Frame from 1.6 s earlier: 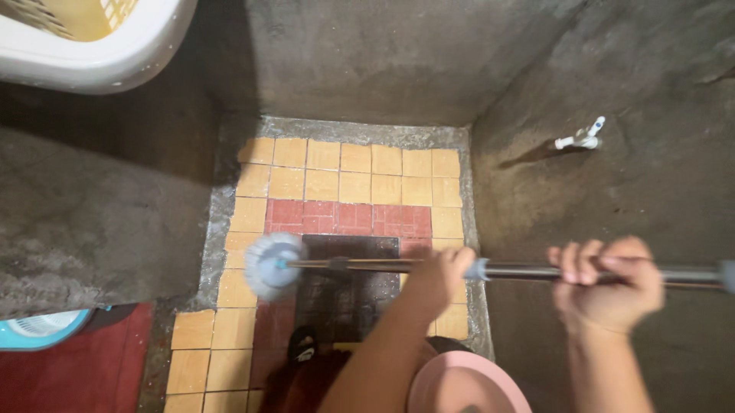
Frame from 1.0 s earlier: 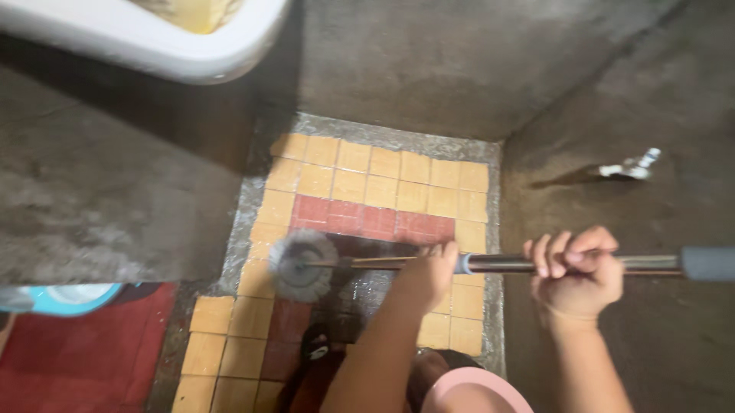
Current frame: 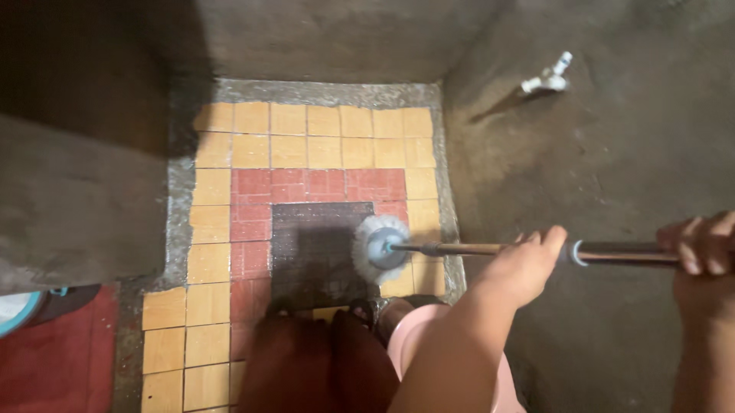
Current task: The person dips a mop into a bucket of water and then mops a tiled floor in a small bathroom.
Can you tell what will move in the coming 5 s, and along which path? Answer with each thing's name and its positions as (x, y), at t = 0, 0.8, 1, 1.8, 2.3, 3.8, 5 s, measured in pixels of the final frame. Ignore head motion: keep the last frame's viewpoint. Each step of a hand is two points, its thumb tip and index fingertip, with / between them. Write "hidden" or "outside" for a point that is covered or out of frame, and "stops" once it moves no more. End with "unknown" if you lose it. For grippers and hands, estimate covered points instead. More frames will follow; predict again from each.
spin mop with steel handle: (572, 252) (323, 259) (320, 260) (551, 321) (513, 357) outside outside
left hand: (540, 261)/(553, 241) (319, 270)/(328, 250) (318, 267)/(323, 250) (522, 316)/(544, 303) (481, 352)/(505, 338) outside outside
right hand: outside/(715, 271) (406, 238)/(400, 254) (403, 238)/(400, 256) outside/(708, 393) outside outside outside

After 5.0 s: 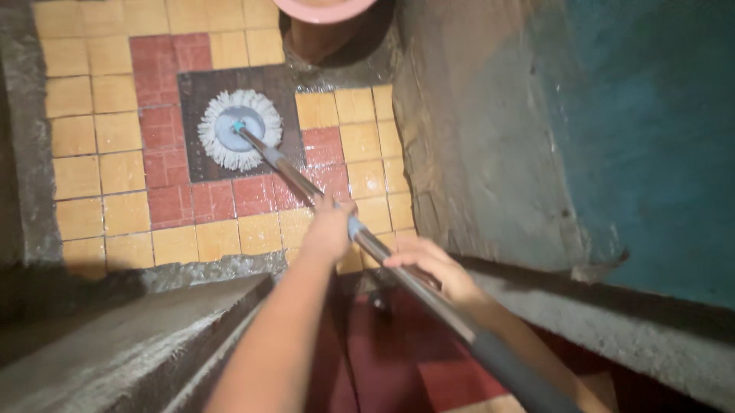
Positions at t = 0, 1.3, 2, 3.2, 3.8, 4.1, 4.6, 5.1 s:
spin mop with steel handle: (356, 229) (319, 220) (333, 213) (357, 240) (362, 214) (396, 244) (392, 182) (412, 225)
left hand: (348, 225)/(353, 207) (323, 218)/(308, 204) (335, 207)/(315, 196) (379, 254)/(359, 243) (373, 213)/(361, 204) (413, 261)/(393, 236) (402, 192)/(383, 172) (424, 230)/(408, 201)
right hand: (405, 282)/(391, 259) (351, 271)/(356, 250) (349, 244)/(345, 215) (376, 262)/(378, 229) (368, 249)/(374, 220) (406, 288)/(414, 261) (394, 230)/(408, 204) (417, 281)/(427, 253)

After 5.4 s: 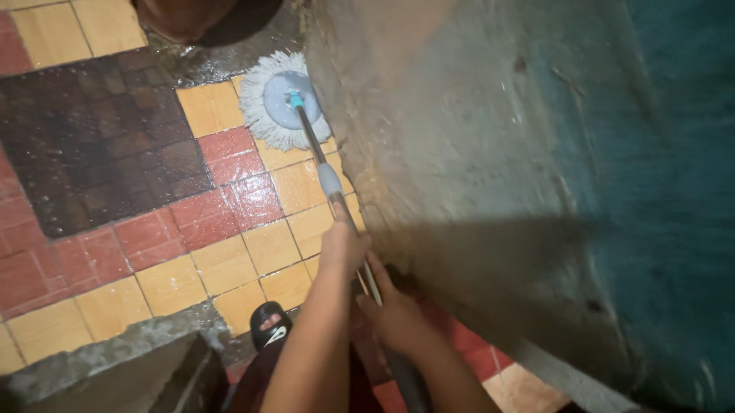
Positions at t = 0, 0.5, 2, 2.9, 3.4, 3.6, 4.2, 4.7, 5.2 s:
spin mop with steel handle: (348, 225) (367, 250) (398, 301) (395, 310) (420, 363) (375, 338) (343, 342) (202, 381) (287, 367)
left hand: (363, 236)/(332, 199) (381, 257)/(356, 220) (416, 310)/(380, 278) (407, 315)/(366, 285) (452, 374)/(403, 345) (393, 341)/(349, 314) (371, 330)/(370, 328) (227, 372)/(230, 356) (335, 372)/(308, 347)
right hand: (364, 302)/(375, 259) (377, 312)/(387, 269) (433, 374)/(431, 323) (427, 382)/(421, 334) outside/(462, 392) outside/(407, 359) outside/(397, 358) outside/(237, 380) (385, 403)/(322, 360)

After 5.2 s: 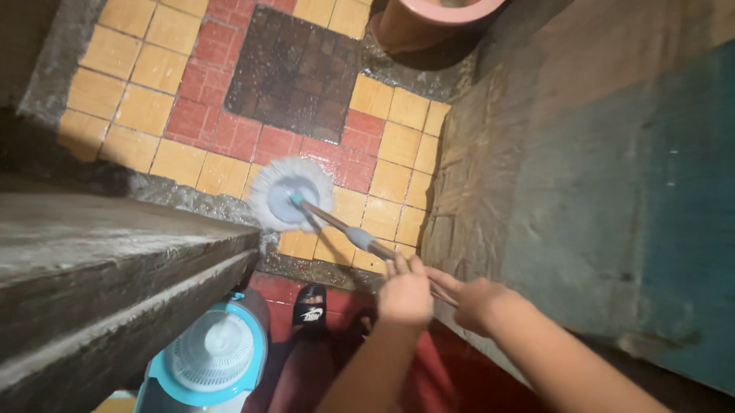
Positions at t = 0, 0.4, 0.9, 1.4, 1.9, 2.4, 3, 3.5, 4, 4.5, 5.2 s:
spin mop with steel handle: (394, 258) (455, 257) (543, 258) (550, 183) (496, 143) (319, 193) (228, 227) (279, 175) (285, 153) (202, 211) hidden
left hand: (421, 284)/(411, 257) (470, 279)/(463, 252) (635, 287)/(605, 266) (557, 199)/(541, 185) (520, 163)/(489, 148) (349, 203)/(331, 187) (299, 204)/(281, 171) (326, 193)/(304, 159) (324, 184)/(316, 185) (288, 228)/(279, 245) unknown
right hand: (465, 311)/(425, 266) (528, 293)/(470, 250) (624, 278)/(611, 250) (635, 168)/(635, 158) outside (308, 340)/(273, 188) (163, 345)/(47, 235) (229, 226)/(229, 186) (241, 196)/(249, 155) outside/(83, 301) unknown

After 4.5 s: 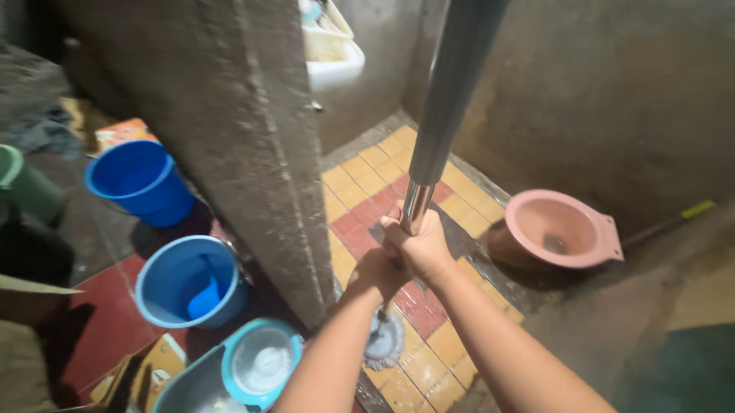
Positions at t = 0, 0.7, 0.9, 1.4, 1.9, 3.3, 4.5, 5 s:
spin mop with steel handle: (404, 235) (190, 259) outside outside hidden outside outside outside
left hand: (414, 261)/(398, 271) (238, 255)/(237, 262) (99, 260)/(115, 265) outside outside outside outside outside
right hand: (384, 222)/(394, 231) (35, 127)/(79, 161) outside unknown

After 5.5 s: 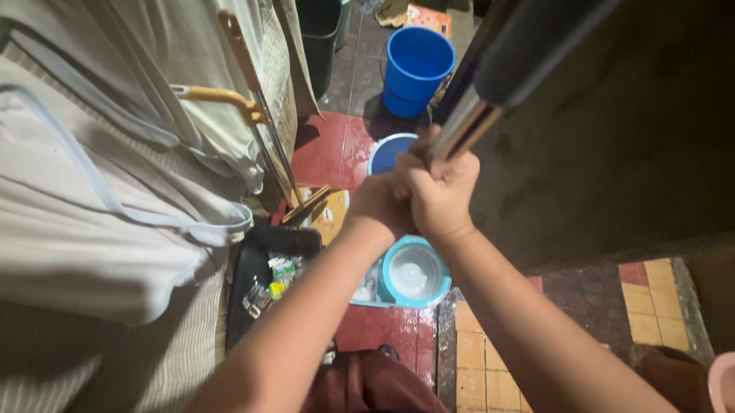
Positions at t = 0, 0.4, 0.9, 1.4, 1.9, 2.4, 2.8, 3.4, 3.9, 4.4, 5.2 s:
spin mop with steel handle: (431, 170) (434, 151) (440, 140) (419, 152) (432, 151) (431, 134) (426, 164) (415, 226) (421, 129) (434, 117) (411, 167)
left hand: (422, 203)/(411, 195) (426, 191)/(411, 186) (426, 181)/(416, 176) (426, 198)/(421, 171) (436, 201)/(437, 158) (435, 189)/(434, 162) (443, 195)/(430, 142) (407, 254)/(415, 234) (433, 178)/(428, 174) (439, 184)/(448, 164) (421, 202)/(425, 183)
right hand: (405, 162)/(415, 161) (406, 131)/(414, 137) (410, 130)/(415, 133) (382, 154)/(385, 148) (408, 155)/(414, 167) (412, 121)/(414, 129) (405, 169)/(405, 172) (400, 227)/(399, 227) (421, 94)/(425, 104) (421, 112)/(420, 122) (394, 171)/(398, 172)

